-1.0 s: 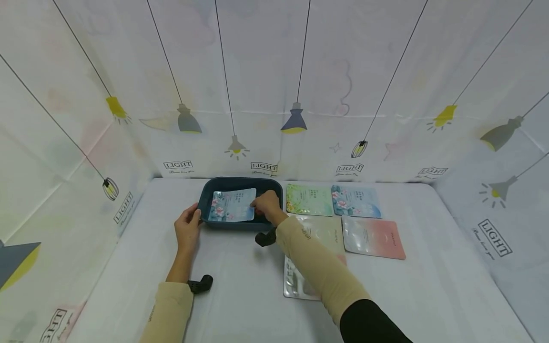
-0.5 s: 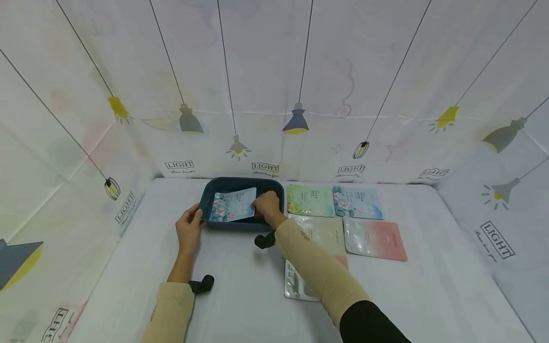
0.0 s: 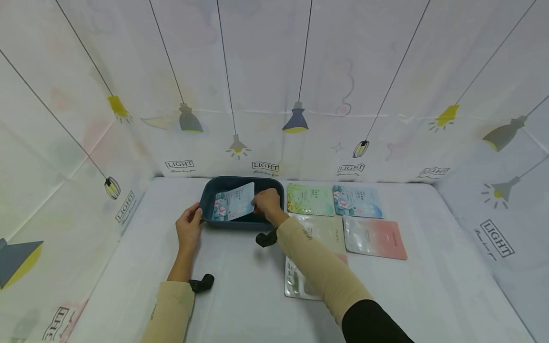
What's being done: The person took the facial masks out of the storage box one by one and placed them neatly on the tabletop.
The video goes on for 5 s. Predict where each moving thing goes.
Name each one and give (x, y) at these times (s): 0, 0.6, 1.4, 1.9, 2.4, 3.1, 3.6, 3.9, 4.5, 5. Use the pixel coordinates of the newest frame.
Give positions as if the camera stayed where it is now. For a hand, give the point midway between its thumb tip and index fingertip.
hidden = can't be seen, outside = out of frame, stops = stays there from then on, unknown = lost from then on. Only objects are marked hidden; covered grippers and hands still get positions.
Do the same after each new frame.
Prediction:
blue floral facial mask packet: (233, 203) (235, 201) (238, 198) (244, 195) (254, 199) (278, 202) (298, 207) (308, 212) (329, 222) (349, 233)
right hand: (260, 202) (260, 198) (265, 193) (272, 191) (284, 196) (309, 200) (329, 205) (339, 209) (361, 218) (379, 230)

